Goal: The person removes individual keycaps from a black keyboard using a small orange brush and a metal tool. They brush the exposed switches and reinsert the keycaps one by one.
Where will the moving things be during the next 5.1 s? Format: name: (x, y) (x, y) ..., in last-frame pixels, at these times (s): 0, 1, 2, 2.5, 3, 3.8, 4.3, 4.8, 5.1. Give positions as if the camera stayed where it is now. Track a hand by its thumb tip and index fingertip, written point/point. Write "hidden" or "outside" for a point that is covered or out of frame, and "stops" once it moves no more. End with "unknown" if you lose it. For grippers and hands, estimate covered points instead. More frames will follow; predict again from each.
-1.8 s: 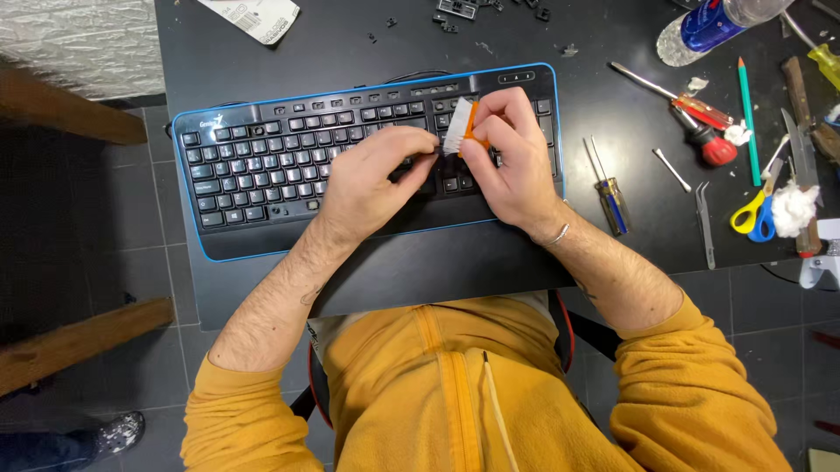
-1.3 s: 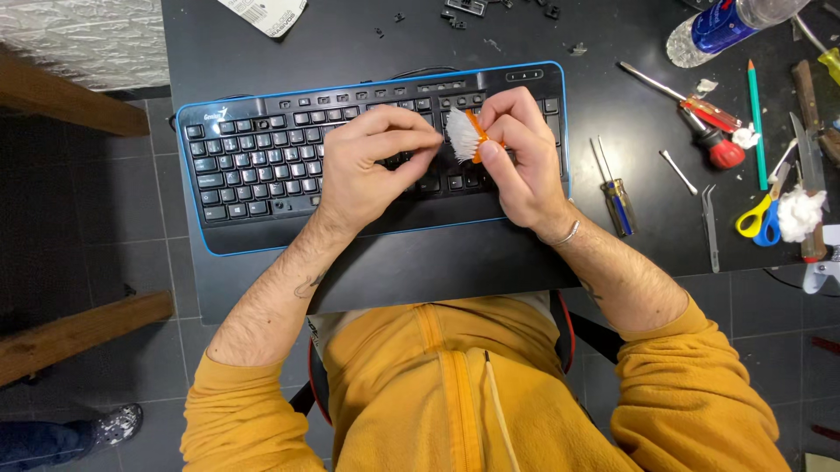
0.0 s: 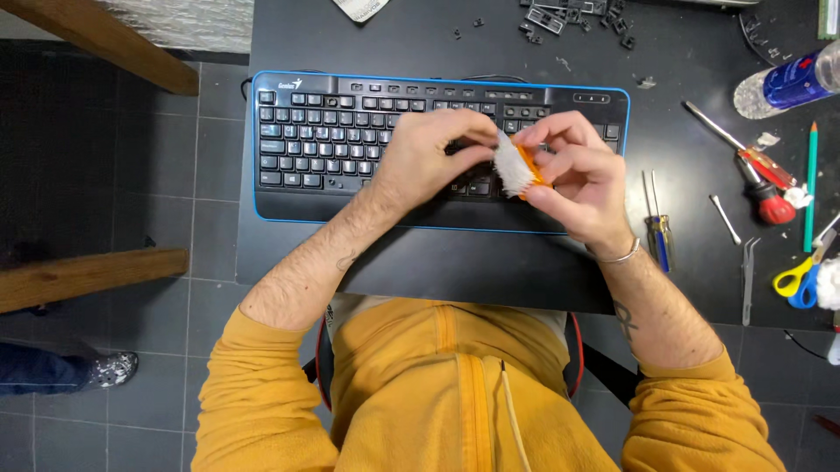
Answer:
orange brush with white bristles: (517, 165) (536, 160) (514, 162) (512, 157) (509, 157) (507, 154) (508, 156) (507, 157) (515, 158)
small black keycap: (497, 144) (462, 96) (362, 87) (365, 90) (357, 88) hidden hidden (359, 83) hidden
left hand: (498, 150)/(503, 137) (461, 102)/(451, 54) (353, 90)/(361, 81) (359, 92)/(364, 84) (351, 90)/(350, 87) (344, 88)/(340, 75) (353, 87)/(355, 84) (356, 86)/(353, 83) (350, 52)/(351, 52)
right hand: (525, 191)/(538, 185) (537, 188)/(550, 182) (512, 183)/(527, 185) (512, 177)/(527, 179) (509, 182)/(524, 180) stops

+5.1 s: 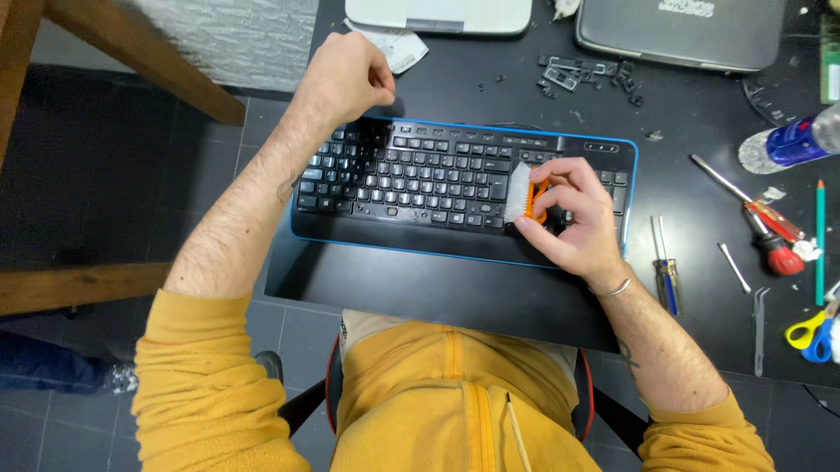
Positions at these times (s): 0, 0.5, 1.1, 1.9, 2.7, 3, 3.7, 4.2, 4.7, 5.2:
orange brush with white bristles: (526, 194) (527, 202) (525, 201) (534, 186) (526, 197) (569, 159) (522, 220) (543, 186) (530, 195) (523, 221)
small black keycap: (480, 87) (510, 77) (550, 63) (488, 147) (514, 173) (518, 180) (506, 175) (514, 176) (515, 185) (510, 170)
left hand: (386, 97)/(388, 97) (498, 99)/(503, 61) (540, 70)/(547, 58) (487, 154)/(490, 136) (513, 181)/(518, 168) (515, 191)/(517, 169) (501, 176)/(503, 152) (509, 176)/(517, 167) (513, 185)/(520, 183) (505, 170)/(508, 162)
right hand: (519, 216)/(534, 216) (510, 225)/(532, 225) (509, 225)/(530, 225) (526, 207)/(542, 201) (522, 231)/(531, 227) (566, 177)/(573, 184) (526, 256)/(533, 247) (536, 211)/(550, 213) (524, 226)/(536, 228) (528, 260)/(532, 254)

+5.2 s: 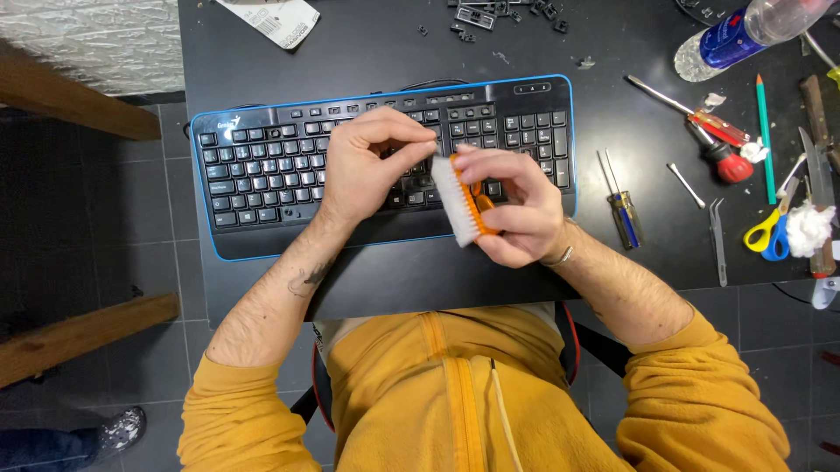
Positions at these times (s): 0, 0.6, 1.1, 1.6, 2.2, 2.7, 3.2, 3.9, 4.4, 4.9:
orange brush with white bristles: (462, 198) (473, 160) (470, 176) (467, 183) (441, 207) (431, 222) (431, 219) (432, 213) (430, 210) (427, 216)
small black keycap: (437, 142) (442, 142) (440, 143) (442, 149) (370, 95) (387, 105) (382, 98) (372, 103) stops
left hand: (433, 143)/(432, 133) (440, 148)/(441, 133) (437, 152)/(438, 131) (443, 156)/(444, 141) (363, 96)/(371, 95) (380, 107)/(389, 99) (381, 104)/(383, 95) (370, 103)/(372, 102) stops
right hand: (474, 241)/(479, 230) (474, 197)/(490, 189) (482, 216)/(490, 205) (476, 220)/(487, 210) (439, 239)/(462, 234) (429, 254)/(456, 247) (428, 250)/(455, 243) (428, 244)/(456, 239) stops

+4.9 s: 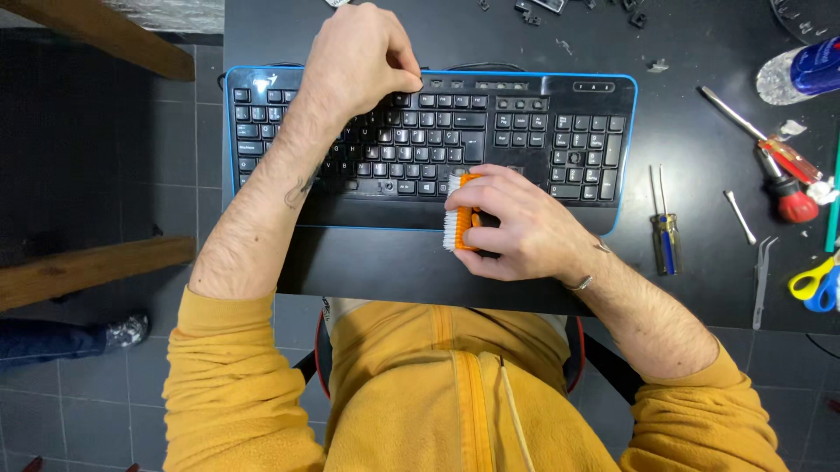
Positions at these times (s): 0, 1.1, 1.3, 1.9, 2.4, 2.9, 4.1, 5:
orange brush with white bristles: (461, 212) (486, 214) (486, 213) (485, 203) (493, 161) (480, 161) (482, 183) (492, 178)
small black keycap: (484, 4) (484, 4) outside outside (464, 105) (465, 125) (467, 116) (473, 136)
left hand: (418, 82)/(412, 79) outside (479, 1)/outside outside (454, 105)/(461, 100) (461, 131)/(468, 121) (458, 118)/(464, 96) (469, 138)/(471, 131)
right hand: (454, 242)/(484, 243) (475, 247)/(498, 244) (473, 248)/(493, 238) (470, 235)/(488, 226) (481, 202)/(501, 195) (465, 205)/(484, 199) (467, 230)/(488, 224) (475, 223)/(493, 219)

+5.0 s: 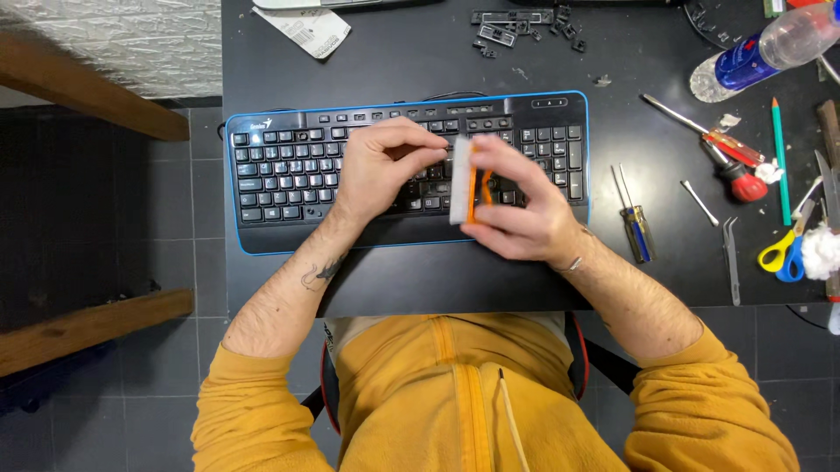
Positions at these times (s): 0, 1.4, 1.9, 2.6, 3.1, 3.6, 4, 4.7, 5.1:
orange brush with white bristles: (467, 180) (483, 168) (481, 163) (473, 178) (469, 171) (459, 195) (447, 221) (452, 218) (452, 213)
small black keycap: (448, 148) (447, 146) (451, 147) (446, 148) (449, 152) (434, 136) (383, 104) (413, 112) (414, 111)
left hand: (445, 151)/(445, 144) (444, 149)/(441, 139) (442, 148)/(450, 136) (439, 149)/(444, 140) (445, 153)/(454, 141) (433, 144)/(435, 127) (377, 104)/(384, 99) (408, 113)/(408, 112) (412, 112)/(409, 112)
right hand: (457, 221)/(473, 216) (477, 213)/(494, 206) (467, 209)/(485, 202) (468, 223)/(485, 213) (465, 210)/(485, 204) (454, 233)/(472, 222) (445, 256)/(468, 244) (447, 252)/(472, 243) (447, 249)/(474, 240)

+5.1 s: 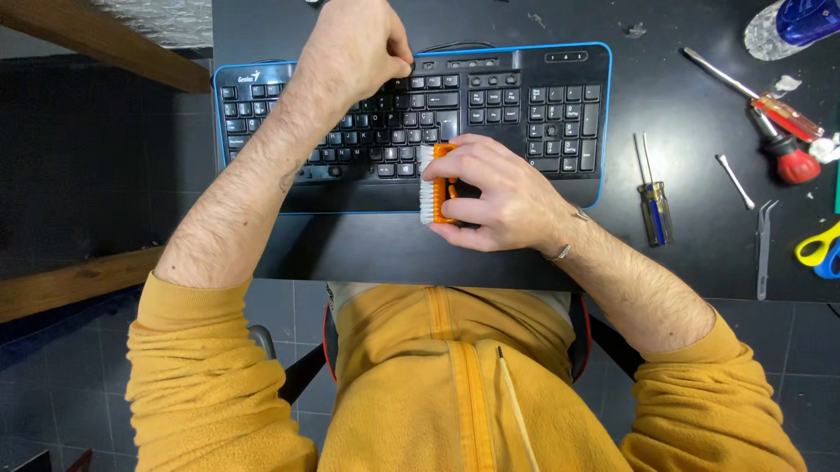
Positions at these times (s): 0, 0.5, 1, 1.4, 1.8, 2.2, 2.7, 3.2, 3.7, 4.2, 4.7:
orange brush with white bristles: (436, 184) (438, 182) (438, 181) (437, 180) (439, 179) (445, 178) (456, 182) (450, 175) (467, 141) (459, 142) (457, 142)
small black keycap: outside outside outside outside outside outside outside (471, 32) (425, 85) (439, 100) (451, 109)
left hand: (410, 67)/(407, 67) (402, 63)/(406, 65) (398, 60)/(403, 65) (407, 62)/(407, 69) (398, 43)/(404, 49) outside outside (467, 36)/(467, 22) (427, 92)/(423, 80) (438, 103)/(438, 96) (445, 115)/(448, 103)
right hand: (427, 222)/(458, 214) (430, 221)/(461, 213) (429, 219)/(459, 211) (427, 220)/(457, 210) (429, 216)/(460, 209) (435, 216)/(463, 208) (445, 220)/(473, 209) (440, 214)/(459, 200) (451, 169)/(471, 163) (445, 167)/(463, 162) (441, 166)/(456, 164)

